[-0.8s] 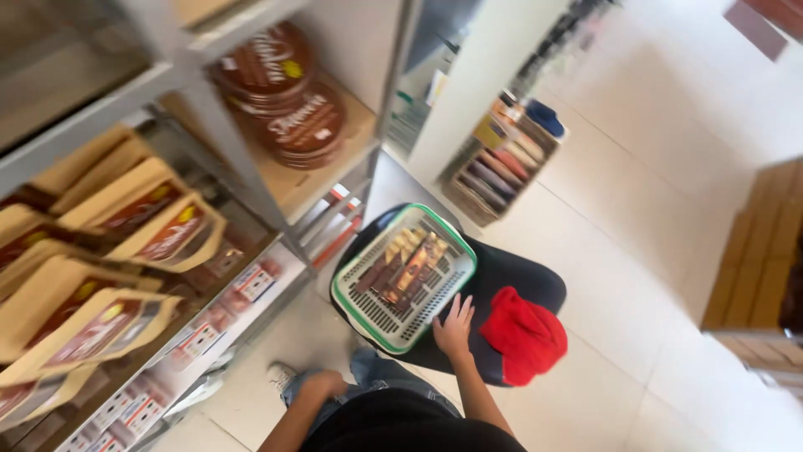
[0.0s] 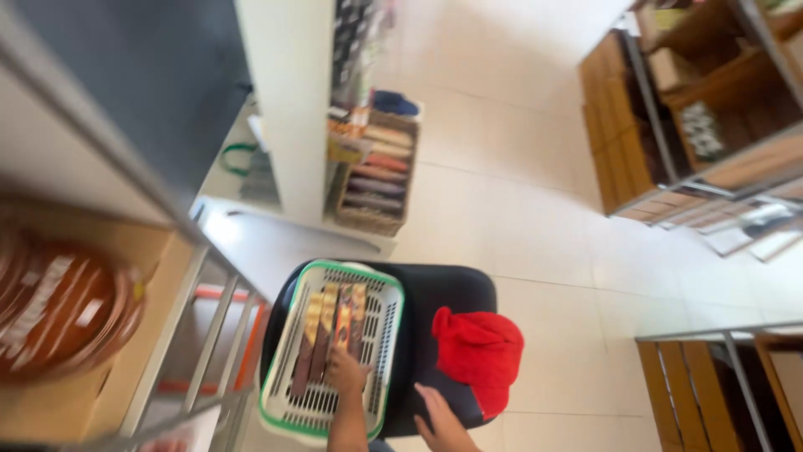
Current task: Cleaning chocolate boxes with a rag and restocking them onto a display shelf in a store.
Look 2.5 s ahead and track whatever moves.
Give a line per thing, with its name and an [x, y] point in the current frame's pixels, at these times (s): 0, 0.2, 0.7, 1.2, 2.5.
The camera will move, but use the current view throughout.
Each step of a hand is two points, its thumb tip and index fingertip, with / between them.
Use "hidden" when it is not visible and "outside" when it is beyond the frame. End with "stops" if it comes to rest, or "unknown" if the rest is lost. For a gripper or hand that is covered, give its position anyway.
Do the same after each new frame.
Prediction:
bunch of long brown and gold chocolate boxes: [345, 331] [346, 335] [344, 376] [343, 417] outside
left hand: [361, 358]/[329, 342] [365, 374]/[327, 351] [351, 400]/[350, 404] outside/[332, 440] [345, 440]/[348, 417]
right hand: [417, 417]/[419, 383] [415, 416]/[415, 384] [389, 406]/[400, 382] [336, 446]/[338, 421] outside

